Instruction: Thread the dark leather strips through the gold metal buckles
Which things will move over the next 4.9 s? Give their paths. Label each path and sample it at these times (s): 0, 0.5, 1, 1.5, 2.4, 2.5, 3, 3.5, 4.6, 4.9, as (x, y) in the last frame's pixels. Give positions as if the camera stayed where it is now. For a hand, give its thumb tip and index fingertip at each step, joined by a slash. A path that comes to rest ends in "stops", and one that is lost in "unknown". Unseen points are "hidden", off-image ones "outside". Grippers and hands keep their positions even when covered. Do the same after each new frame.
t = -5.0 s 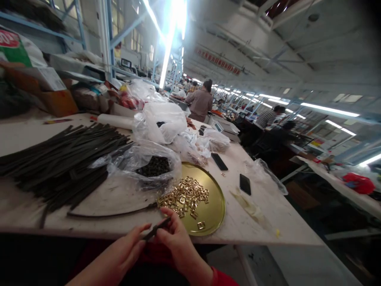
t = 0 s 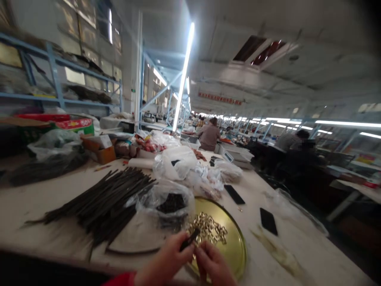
dark leather strip: (189, 240) (188, 233) (189, 246) (188, 251) (188, 252) (189, 253) (189, 254) (189, 257) stops
gold metal buckle: hidden (198, 248) (196, 251) (192, 255) (192, 255) (193, 257) (193, 258) (194, 262) (194, 265) (193, 266)
left hand: (195, 248)/(195, 250) (193, 241)/(191, 249) (193, 252)/(193, 259) (190, 256)/(191, 263) (190, 256)/(190, 265) (190, 258)/(190, 267) (191, 259)/(191, 268) (191, 263)/(191, 272) stops
right hand: (194, 246)/(194, 260) (202, 249)/(199, 248) (198, 246)/(198, 245) (194, 253)/(194, 252) (197, 258)/(193, 257) (197, 260)/(193, 258) (198, 263)/(192, 259) (197, 261)/(194, 261) (196, 260)/(196, 255) (195, 261)/(196, 255)

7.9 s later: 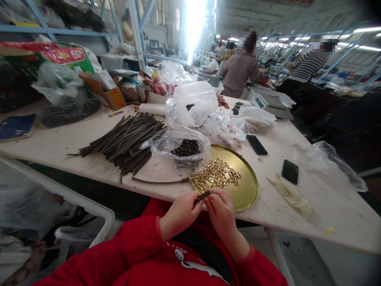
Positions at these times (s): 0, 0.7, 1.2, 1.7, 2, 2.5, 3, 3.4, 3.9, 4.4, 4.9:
dark leather strip: (202, 196) (200, 194) (200, 194) (198, 193) (197, 193) (195, 191) (202, 192) (202, 195) (207, 194) stops
gold metal buckle: hidden hidden hidden hidden hidden (201, 195) (209, 190) (208, 192) (202, 197) stops
left hand: (200, 201)/(201, 206) (200, 199)/(202, 203) (199, 199)/(200, 204) (200, 196)/(201, 201) (198, 196)/(198, 201) (199, 195)/(198, 196) (197, 194)/(197, 203) (198, 201)/(201, 204) (205, 201)/(201, 203) (203, 202)/(201, 204) (202, 200)/(198, 202)
right hand: (207, 198)/(204, 198) (206, 200)/(202, 199) (205, 197)/(202, 199) (205, 195)/(204, 195) (202, 194)/(205, 194) (203, 194)/(205, 194) (211, 192)/(214, 192) (208, 194)/(211, 190) (204, 197)/(204, 195) stops

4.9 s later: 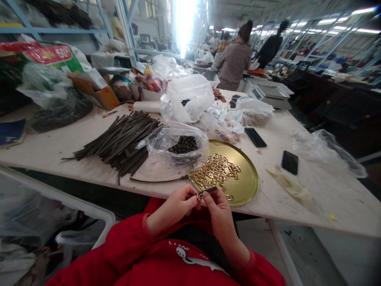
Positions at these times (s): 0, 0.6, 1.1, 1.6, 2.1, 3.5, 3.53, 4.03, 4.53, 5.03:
dark leather strip: (206, 191) (199, 201) (198, 202) (198, 200) (196, 200) (189, 180) (188, 179) (184, 166) (202, 171) (218, 170)
gold metal buckle: (200, 197) (200, 201) (201, 202) (200, 200) (199, 200) (191, 180) (190, 179) (185, 167) (203, 175) (221, 172)
small dark keeper loop: hidden hidden hidden hidden hidden hidden hidden (192, 154) (206, 170) (222, 168)
left hand: (201, 198)/(197, 200) (200, 202)/(196, 204) (200, 204)/(197, 206) (199, 204)/(201, 206) (198, 206)/(203, 201) (190, 180)/(190, 182) (189, 179)/(188, 182) (186, 166)/(184, 170) (205, 172)/(204, 174) (222, 171)/(224, 169)
right hand: (204, 194)/(205, 195) (205, 204)/(204, 199) (204, 203)/(206, 207) (203, 201)/(203, 198) (204, 207)/(198, 200) (191, 146)/(188, 146) (190, 147)/(188, 146) (192, 153)/(190, 152) (207, 171)/(209, 171) (223, 169)/(222, 168)

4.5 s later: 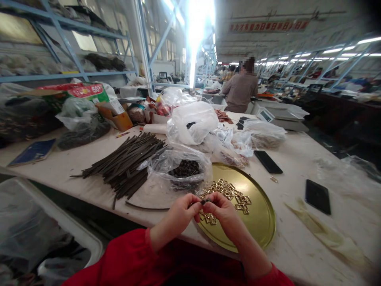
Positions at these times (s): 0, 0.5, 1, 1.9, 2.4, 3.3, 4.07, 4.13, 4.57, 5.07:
dark leather strip: (199, 203) (219, 202) (202, 216) (190, 237) (191, 246) (193, 256) (188, 244) (188, 245) (187, 258) (181, 250)
gold metal buckle: (201, 208) (222, 207) (204, 216) (196, 241) (196, 248) hidden (196, 246) (196, 247) (194, 260) hidden
small dark keeper loop: (204, 202) (223, 201) (204, 219) (194, 237) (193, 247) (193, 257) (191, 245) (191, 247) (189, 259) hidden
left hand: (202, 204)/(202, 207) (223, 205)/(227, 202) (205, 222)/(208, 203) (193, 248)/(197, 239) (194, 255)/(200, 238) (195, 264)/(201, 270) (186, 250)/(182, 257) (186, 252)/(182, 259) (189, 264)/(187, 278) (179, 256)/(181, 268)
right hand: (204, 204)/(208, 204) (224, 202)/(224, 201) (207, 215)/(203, 209) (197, 232)/(200, 230) (196, 241)/(199, 244) (198, 256)/(191, 245) (198, 246)/(193, 243) (197, 248)/(193, 246) (196, 257)/(194, 261) (184, 262)/(181, 245)

